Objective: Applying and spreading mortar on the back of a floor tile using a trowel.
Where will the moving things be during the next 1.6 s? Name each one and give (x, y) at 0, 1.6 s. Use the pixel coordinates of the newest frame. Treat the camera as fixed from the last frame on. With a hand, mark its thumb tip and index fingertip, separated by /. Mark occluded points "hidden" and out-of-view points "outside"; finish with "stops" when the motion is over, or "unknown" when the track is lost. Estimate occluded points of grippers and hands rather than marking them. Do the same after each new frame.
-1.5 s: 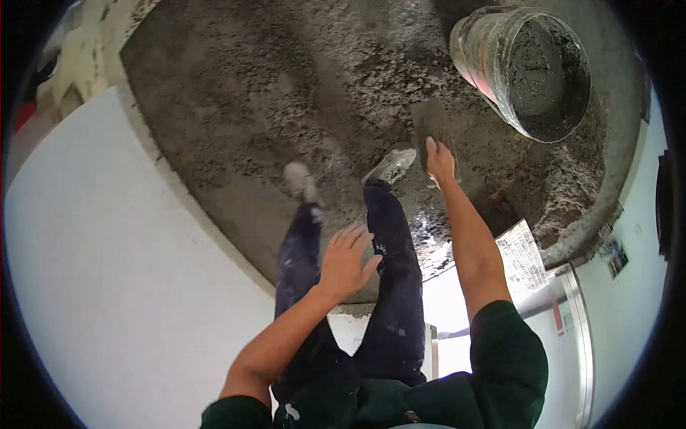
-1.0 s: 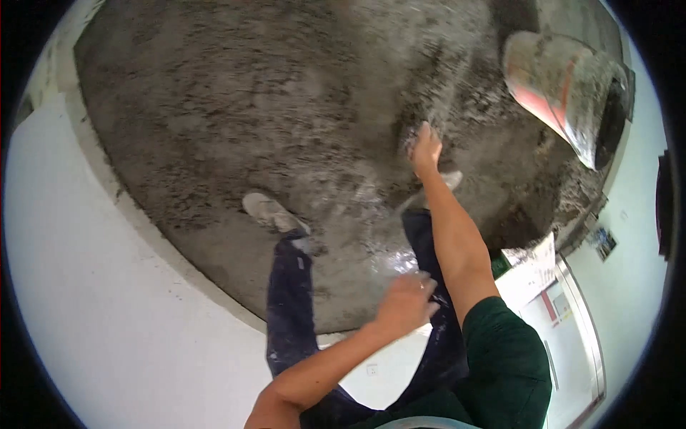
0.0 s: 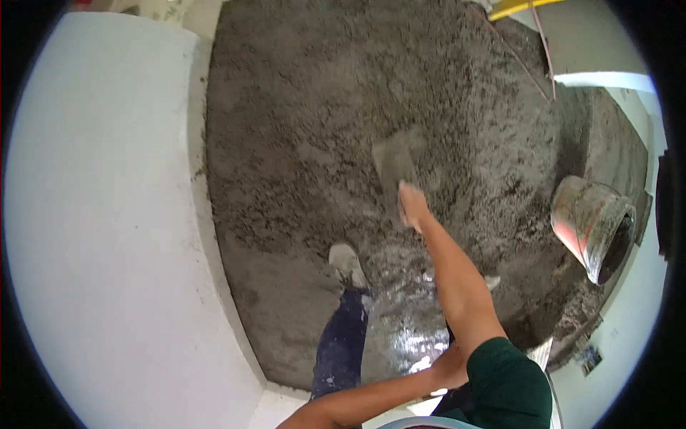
rectangular steel trowel: (399, 178) (497, 233)
left hand: (485, 368)/(487, 343) (453, 360)/(453, 339)
right hand: (401, 183)/(396, 193) (507, 235)/(496, 233)

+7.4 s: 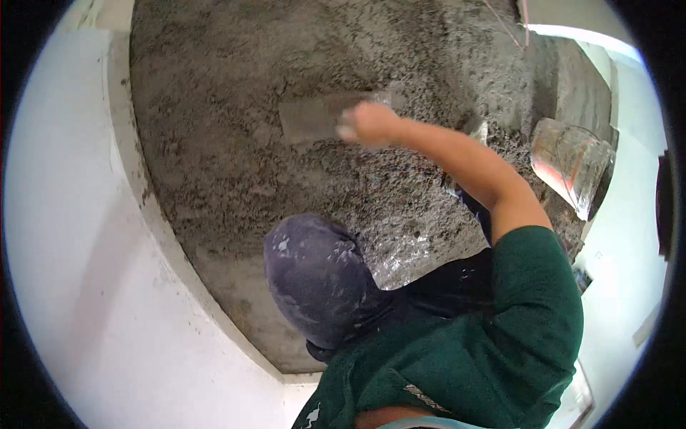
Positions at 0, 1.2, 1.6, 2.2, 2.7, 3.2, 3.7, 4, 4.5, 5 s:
rectangular steel trowel: (334, 116) (443, 41) outside (418, 26) (571, 203) (592, 195) (579, 250) (606, 236) (602, 205) (593, 204)
right hand: (340, 133)/(356, 125) (453, 25)/(452, 40) outside/(350, 1) (411, 25)/(408, 41) (570, 215)/(557, 223) (595, 204)/(583, 202) (581, 262)/(571, 263) (604, 239)/(600, 240) (595, 203)/(595, 203) (588, 210)/(588, 205)

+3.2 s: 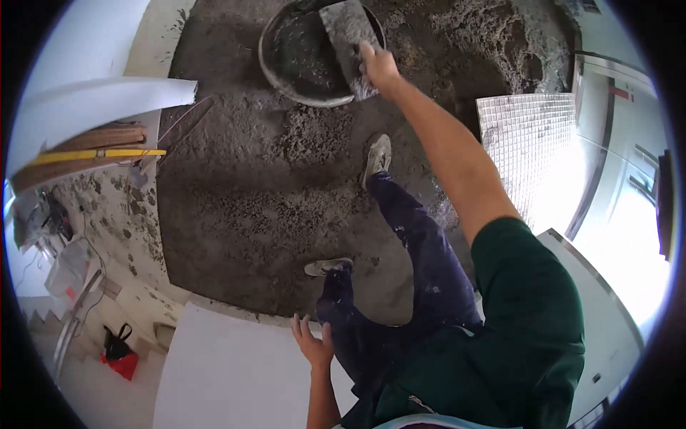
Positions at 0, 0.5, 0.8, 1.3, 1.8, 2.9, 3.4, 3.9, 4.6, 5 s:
rectangular steel trowel: (353, 47) (432, 81) (440, 10) outside (389, 21) (308, 22) (325, 51) (372, 46) (334, 92) (329, 99)
left hand: (327, 323)/(308, 315) (392, 235)/(363, 217) (396, 237)/(359, 209) (387, 228)/(346, 203) (392, 227)/(353, 203) (414, 219)/(373, 204) unknown
right hand: (364, 44)/(364, 60) (447, 90)/(448, 99) (437, 23)/(444, 23) (385, 18)/(394, 9) (386, 41)/(389, 28) (333, 29)/(329, 30) (351, 71)/(350, 67) (379, 38)/(386, 40) (327, 81)/(330, 85) (321, 86)/(326, 88)

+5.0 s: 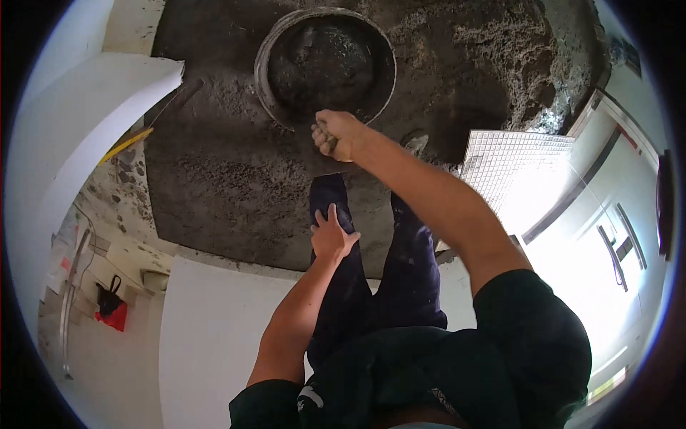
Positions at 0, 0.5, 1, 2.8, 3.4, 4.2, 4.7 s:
rectangular steel trowel: (319, 134) (329, 135) (346, 84) (327, 66) (336, 118) (517, 200) (509, 200)
left hand: (356, 236)/(330, 206) (355, 236)/(326, 207) (361, 232)/(331, 205) (353, 232)/(325, 203) (353, 238)/(325, 213) (360, 232)/(338, 202) (366, 230)/(344, 202)
right hand: (313, 115)/(318, 125) (331, 103)/(329, 116) (362, 108)/(361, 102) (318, 85)/(328, 84) (344, 167)/(345, 128) (507, 200)/(505, 203) (493, 209)/(493, 209)

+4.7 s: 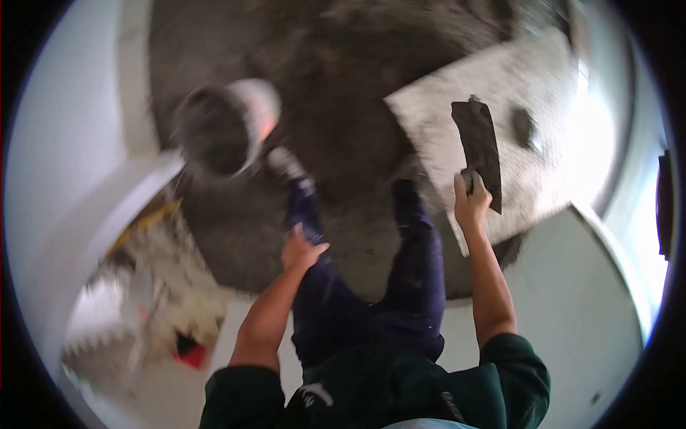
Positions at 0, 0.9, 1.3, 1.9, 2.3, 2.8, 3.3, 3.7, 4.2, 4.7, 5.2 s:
rectangular steel trowel: (477, 153) (224, 134) (215, 156) (511, 174) (453, 164) (238, 135) (223, 133) (223, 154) (499, 169) (415, 163) (239, 138)
left hand: (324, 248)/(296, 225) (301, 249)/(279, 231) (310, 251)/(286, 234) (319, 251)/(292, 226) (311, 252)/(286, 228) (303, 250)/(281, 232) (296, 250)/(277, 233) (309, 251)/(285, 233) (314, 251)/(286, 228) (313, 248)/(288, 227) (303, 249)/(281, 231)
right hand: (453, 176)/(460, 176) (221, 134)/(232, 140) (229, 166)/(239, 168) (492, 176)/(497, 180) (439, 183)/(447, 182) (237, 135)/(241, 148) (224, 133)/(232, 141) (237, 170)/(243, 166) (477, 176)/(480, 179) (395, 187)/(406, 180) (236, 144)/(246, 151)

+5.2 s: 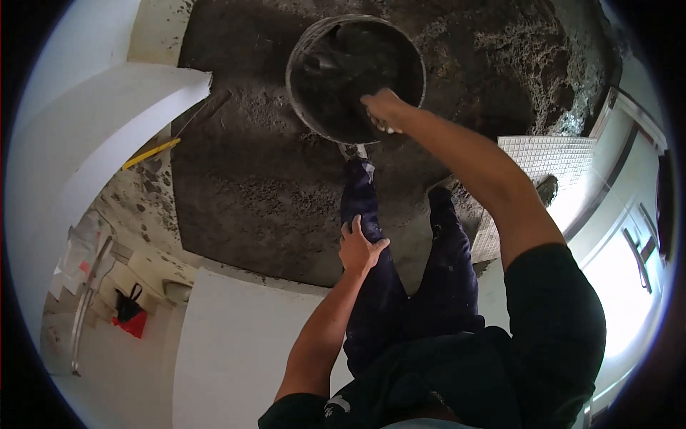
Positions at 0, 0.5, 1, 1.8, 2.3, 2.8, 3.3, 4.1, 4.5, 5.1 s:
rectangular steel trowel: (364, 97) (346, 80) (461, 149) (527, 215) (366, 122) (347, 80) (414, 139) (530, 238) (503, 212) (349, 76)
left hand: (385, 241)/(356, 216) (381, 242)/(351, 217) (388, 243)/(362, 216) (382, 244)/(360, 213) (381, 242)/(353, 215) (374, 239)/(346, 213) (369, 240)/(345, 210) (387, 236)/(376, 210) (398, 240)/(364, 208) (377, 250)/(337, 225)
right hand: (355, 100)/(367, 115) (347, 102)/(361, 93) (453, 190)/(454, 166) (517, 223)/(518, 227) (360, 115)/(360, 134) (340, 87)/(352, 99) (412, 180)/(407, 154) (523, 241)/(524, 241) (492, 229)/(497, 223) (343, 66)/(343, 85)

